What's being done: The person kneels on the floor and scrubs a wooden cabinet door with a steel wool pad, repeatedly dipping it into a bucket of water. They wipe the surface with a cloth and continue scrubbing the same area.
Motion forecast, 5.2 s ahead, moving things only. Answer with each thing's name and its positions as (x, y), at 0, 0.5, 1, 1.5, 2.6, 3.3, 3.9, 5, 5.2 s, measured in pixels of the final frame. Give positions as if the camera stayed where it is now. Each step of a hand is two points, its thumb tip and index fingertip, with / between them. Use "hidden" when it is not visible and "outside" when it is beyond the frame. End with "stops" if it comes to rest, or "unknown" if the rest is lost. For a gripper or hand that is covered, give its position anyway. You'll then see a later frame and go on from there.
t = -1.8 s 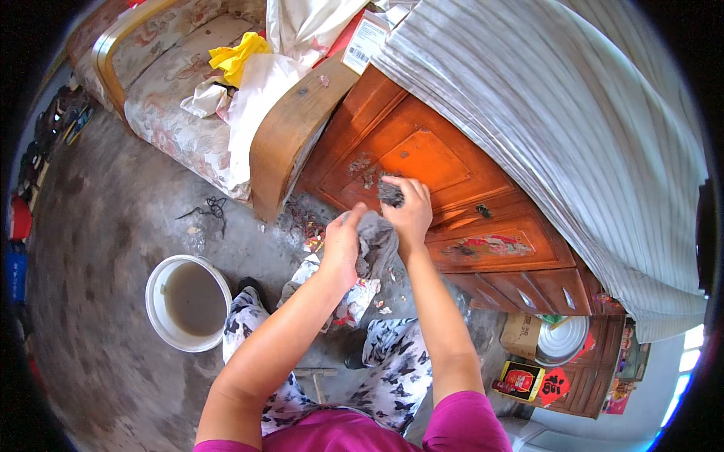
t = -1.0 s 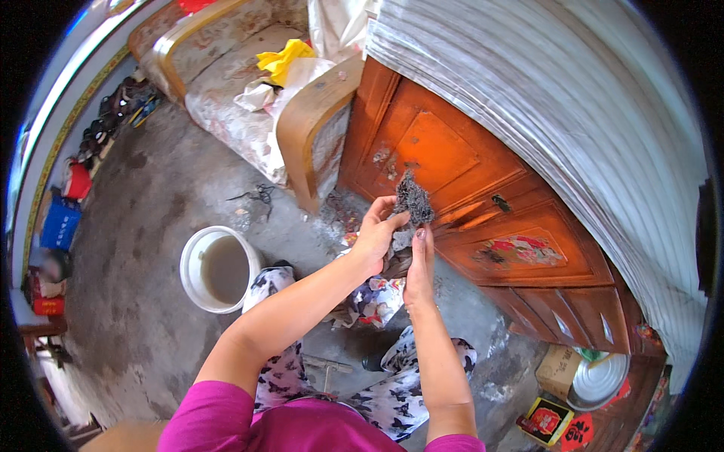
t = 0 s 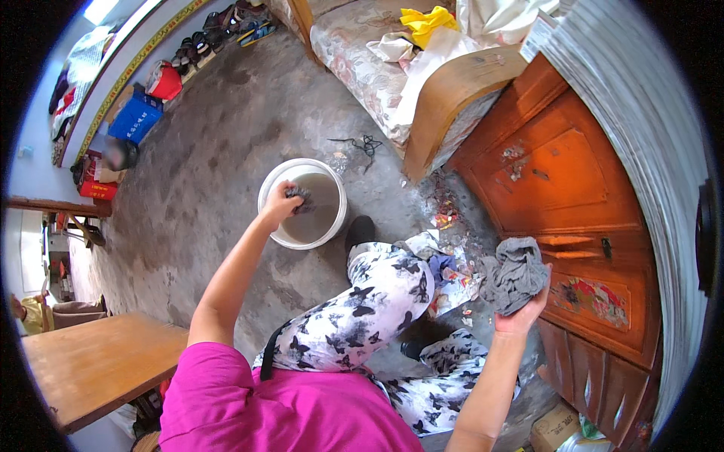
grey cleaning cloth: (514, 275) (458, 215) (317, 155) (231, 161) (251, 155) (265, 152) (244, 159) (258, 167) (260, 172)
left hand: (301, 202)/(298, 188) (308, 198)/(309, 186) (260, 186)/(259, 177) (221, 171)/(219, 171) (250, 149)/(257, 150) (262, 145)/(274, 146) (240, 151)/(252, 152) (253, 154)/(262, 159) (257, 160)/(266, 162)
right hand: (549, 270)/(528, 247) (488, 197)/(466, 184) (322, 127)/(317, 136) (229, 154)/(234, 151) (248, 152)/(250, 146) (263, 153)/(270, 148) (244, 166)/(243, 150) (251, 172)/(250, 153) (261, 175)/(255, 156)

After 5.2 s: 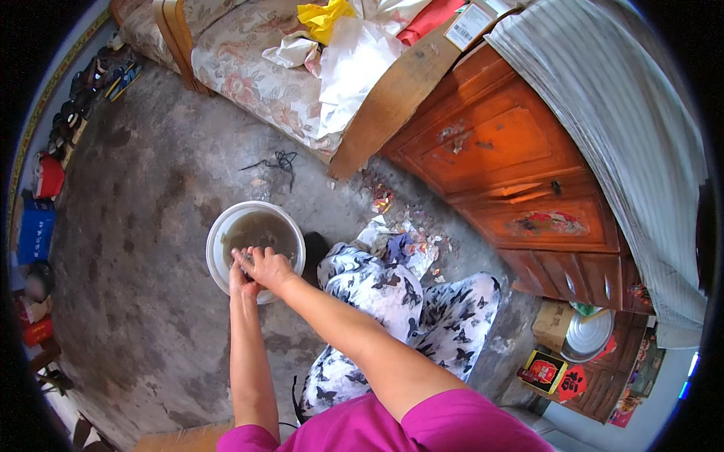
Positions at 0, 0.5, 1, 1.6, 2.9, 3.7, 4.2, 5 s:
grey cleaning cloth: (248, 266) (248, 261) (233, 259) (233, 260) (227, 287) (295, 291) (572, 226) (590, 217)
left hand: (231, 250)/(243, 248) (219, 242)/(232, 254) (208, 232)/(217, 251) (199, 253)/(216, 259) (183, 244)/(198, 283) (318, 326)/(316, 316) (589, 98)/(588, 85) (603, 227)/(583, 216)
right hand: (255, 269)/(234, 251) (262, 267)/(262, 257) (232, 275)/(235, 259) (247, 258)/(248, 247) (232, 313)/(230, 304) (331, 315)/(311, 266) (564, 236)/(566, 219) (592, 243)/(588, 227)

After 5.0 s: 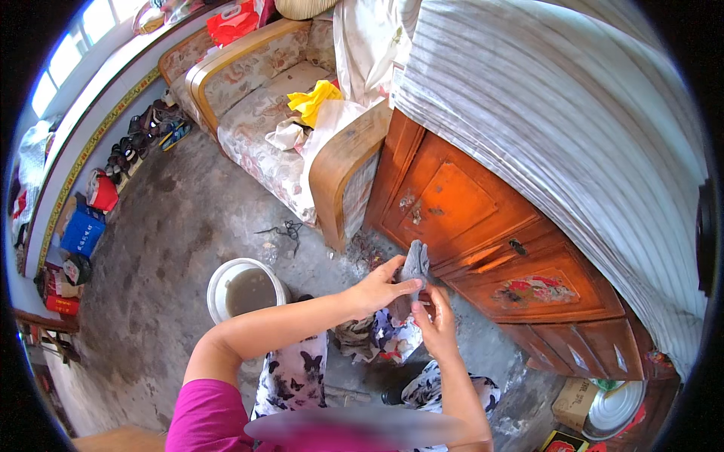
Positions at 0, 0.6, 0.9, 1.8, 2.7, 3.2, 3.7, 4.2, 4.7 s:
grey cleaning cloth: (413, 269) (368, 113) (422, 271) (440, 306) (424, 264) (394, 243) (344, 170) (321, 192) (305, 166)
left hand: (424, 282)/(417, 270) (362, 125)/(360, 109) (418, 268)/(422, 248) (384, 271)/(383, 268) (275, 250)/(286, 257) (281, 243)/(290, 248) (302, 234)/(311, 239) (286, 210)/(295, 216) (250, 193)/(258, 196)
right hand: (415, 303)/(421, 284) (416, 306)/(415, 299) (444, 317)/(441, 310) (490, 321)/(489, 315) (419, 259)/(441, 256) (402, 227)/(406, 221) (347, 160)/(334, 144) (321, 203)/(315, 190) (295, 158)/(295, 157)

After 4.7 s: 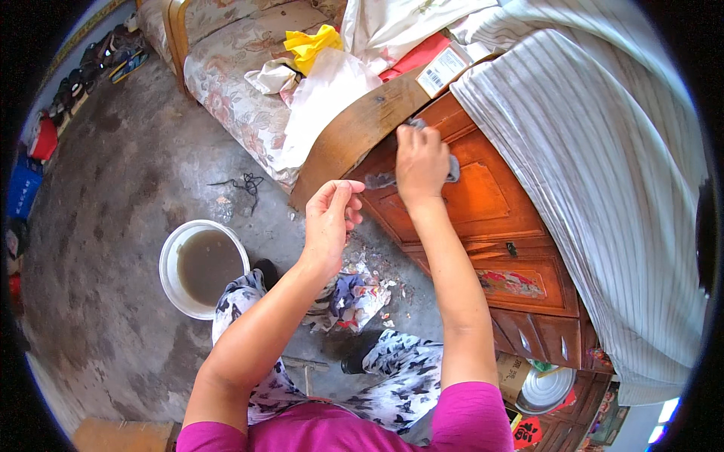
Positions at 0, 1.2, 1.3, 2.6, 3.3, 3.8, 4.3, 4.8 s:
grey cleaning cloth: (421, 158) (409, 131) (408, 129) (425, 311) (450, 286) (467, 280) (500, 325) (505, 334)
left hand: (347, 183)/(361, 190) (296, 184)/(311, 190) (295, 184)/(309, 189) (406, 250)/(400, 225) (276, 270)/(262, 265) (290, 285)/(276, 285) (311, 318)/(308, 302) (317, 335)/(300, 318)
right hand: (403, 141)/(405, 140) (423, 117)/(418, 106) (427, 111)/(421, 100) (449, 301)/(450, 280) (457, 277)/(456, 261) (472, 277)/(471, 263) (507, 316)/(507, 301) (512, 328)/(513, 314)

